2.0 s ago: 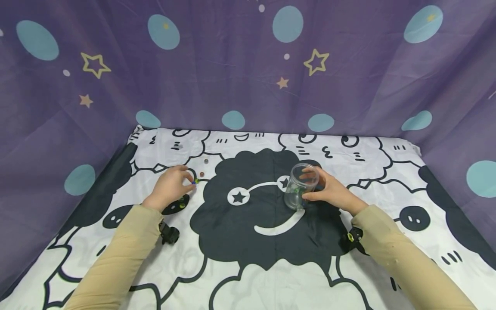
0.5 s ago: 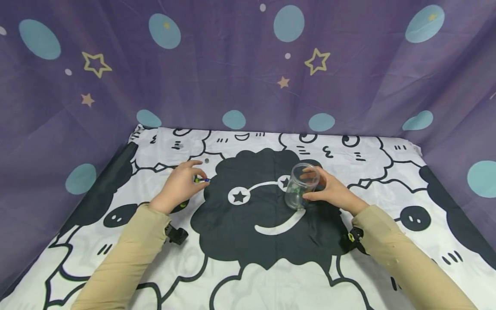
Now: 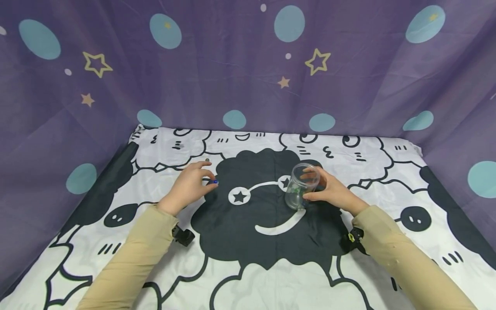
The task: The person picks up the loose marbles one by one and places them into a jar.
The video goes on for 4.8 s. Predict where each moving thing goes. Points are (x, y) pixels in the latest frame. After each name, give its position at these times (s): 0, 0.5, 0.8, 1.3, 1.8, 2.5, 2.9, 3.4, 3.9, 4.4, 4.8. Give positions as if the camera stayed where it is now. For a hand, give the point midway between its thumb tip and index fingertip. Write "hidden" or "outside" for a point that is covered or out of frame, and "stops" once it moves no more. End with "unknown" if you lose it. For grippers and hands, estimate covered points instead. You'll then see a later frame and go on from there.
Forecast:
blue marble: (215, 182) (227, 183) (238, 182) (253, 179) (272, 175) (294, 168) (300, 169) (297, 187) (293, 205) stops
left hand: (210, 184) (222, 185) (233, 184) (248, 183) (266, 179) (288, 172) (294, 172) (291, 172) (282, 178) (274, 181) (267, 183)

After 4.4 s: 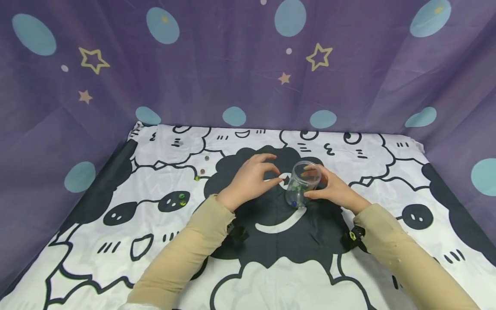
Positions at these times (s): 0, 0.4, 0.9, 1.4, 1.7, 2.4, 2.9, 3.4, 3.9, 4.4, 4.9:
left hand: (274, 179) (267, 181) (260, 183) (249, 186) (242, 185) (219, 178) (201, 172) (193, 174) (192, 178) stops

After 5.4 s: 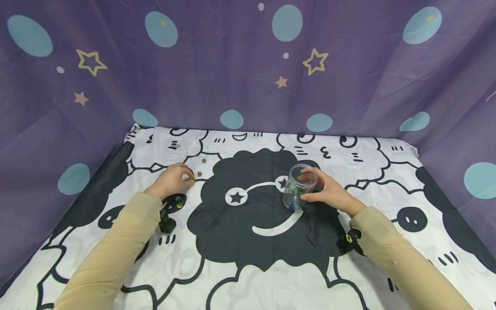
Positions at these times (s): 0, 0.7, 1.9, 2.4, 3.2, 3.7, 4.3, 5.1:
yellow-green marble: (193, 180) (191, 180) (196, 179) (206, 178) (229, 183) (244, 188) (257, 185) (279, 174)
left hand: (187, 183) (186, 182) (190, 182) (200, 181) (224, 185) (239, 189) (252, 187) (274, 176)

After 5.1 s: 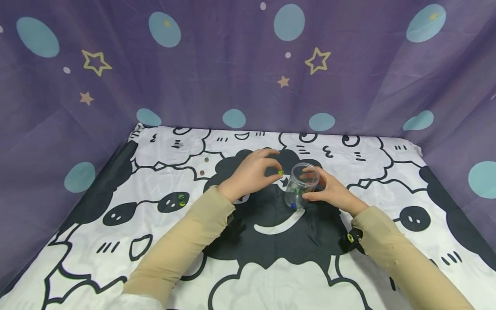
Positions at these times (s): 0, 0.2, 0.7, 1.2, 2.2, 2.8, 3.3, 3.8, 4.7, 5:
yellow-green marble: (281, 172) (288, 170) (299, 168) (299, 198) stops
left hand: (276, 175) (283, 173) (293, 171) (293, 171) (273, 181) (264, 186) (257, 188) (246, 190) (231, 187) (224, 184)

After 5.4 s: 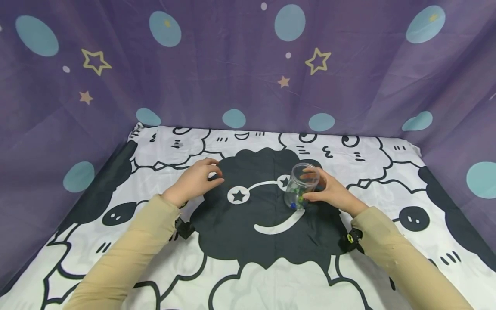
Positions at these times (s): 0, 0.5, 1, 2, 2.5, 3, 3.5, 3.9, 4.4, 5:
left hand: (217, 180) (203, 174) (197, 173) (197, 174) (197, 175) (196, 174) (196, 173) (194, 174) (195, 173) (200, 173)

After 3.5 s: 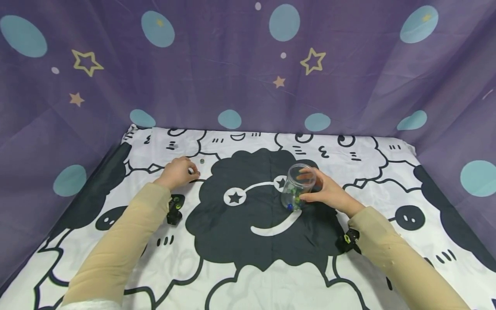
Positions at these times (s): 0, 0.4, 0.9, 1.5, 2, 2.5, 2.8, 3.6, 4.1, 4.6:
reddish-brown marble: (198, 174) (196, 173) (198, 172) (204, 172) (212, 175) (226, 178) (234, 178) (256, 174) (271, 165) (289, 164)
left hand: (192, 175) (190, 176) (191, 175) (196, 175) (206, 177) (220, 180) (229, 182) (250, 177) (266, 169) (283, 168)

